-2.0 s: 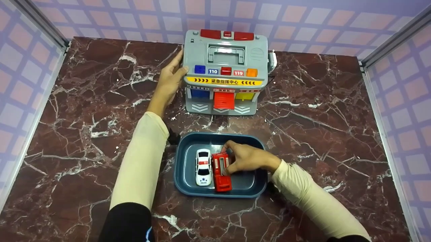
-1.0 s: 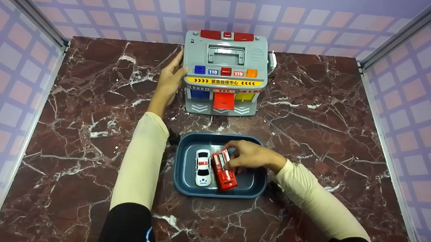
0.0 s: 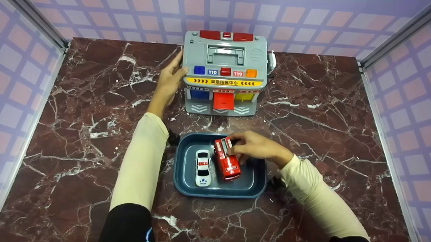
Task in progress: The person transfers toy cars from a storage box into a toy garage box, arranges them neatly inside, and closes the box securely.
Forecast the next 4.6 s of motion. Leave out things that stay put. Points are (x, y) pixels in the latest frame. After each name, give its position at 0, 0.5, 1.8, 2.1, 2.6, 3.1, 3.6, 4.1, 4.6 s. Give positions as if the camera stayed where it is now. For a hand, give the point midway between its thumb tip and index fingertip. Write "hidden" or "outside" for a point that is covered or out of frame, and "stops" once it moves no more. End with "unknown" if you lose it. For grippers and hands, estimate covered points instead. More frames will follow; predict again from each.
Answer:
red toy fire truck: (228, 159) (230, 152) (237, 140) (239, 137) (243, 130) (241, 126) (236, 128) (234, 125) (231, 123)
right hand: (226, 144) (228, 139) (235, 127) (237, 124) (241, 119) (238, 114) (234, 116) (232, 111) (231, 110)

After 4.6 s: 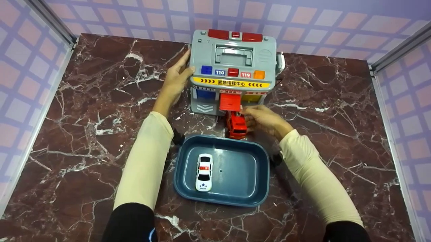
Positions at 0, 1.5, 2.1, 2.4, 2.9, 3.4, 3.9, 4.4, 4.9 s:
red toy fire truck: (236, 124) (232, 122) (232, 122) (231, 122) (230, 121) (229, 120) (228, 119) stops
right hand: (237, 111) (234, 105) (236, 106) (236, 106) (235, 104) (235, 106) (235, 106) (235, 104) (233, 101)

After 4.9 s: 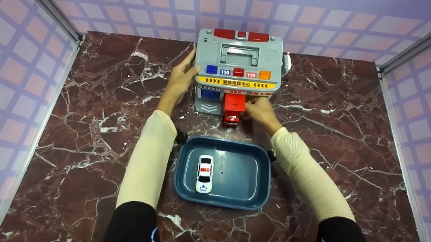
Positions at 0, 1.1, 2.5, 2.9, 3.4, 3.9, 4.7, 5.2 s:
right hand: (237, 101) (237, 102) (236, 112) (237, 110) (237, 108) (237, 105) (238, 97) (239, 96)

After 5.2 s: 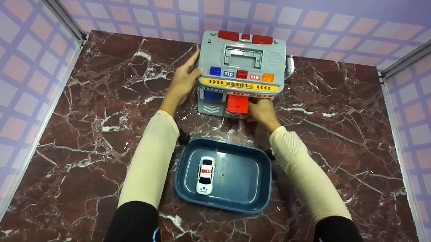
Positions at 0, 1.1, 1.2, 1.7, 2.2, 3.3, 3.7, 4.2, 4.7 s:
red toy garage door: (238, 104) (236, 104) (236, 105) (234, 106) (233, 103) (232, 99) stops
right hand: (241, 98) (234, 86) (232, 86) (229, 88) (232, 84) (235, 74) stops

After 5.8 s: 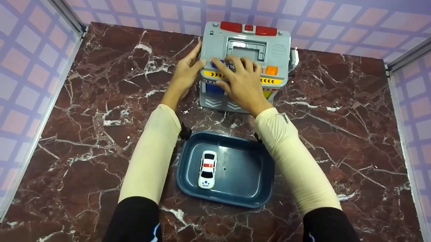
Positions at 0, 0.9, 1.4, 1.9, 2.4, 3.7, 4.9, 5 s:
white toy police car: (208, 169) (208, 169) (208, 169) (208, 169) (208, 169) (206, 172) (213, 147) (214, 145)
right hand: (210, 67) (210, 67) (210, 67) (217, 75) (207, 143) (202, 163) (209, 133) (211, 130)

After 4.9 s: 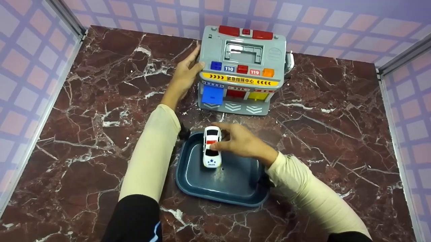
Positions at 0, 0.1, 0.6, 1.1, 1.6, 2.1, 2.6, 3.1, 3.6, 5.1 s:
white toy police car: (212, 147) (213, 144) (219, 133) (220, 127) (220, 121) (220, 117) (218, 116) (216, 114) (215, 114) (212, 111)
right hand: (208, 133) (209, 130) (214, 127) (218, 120) (219, 114) (219, 108) (217, 106) (214, 102) (214, 99) (216, 98)

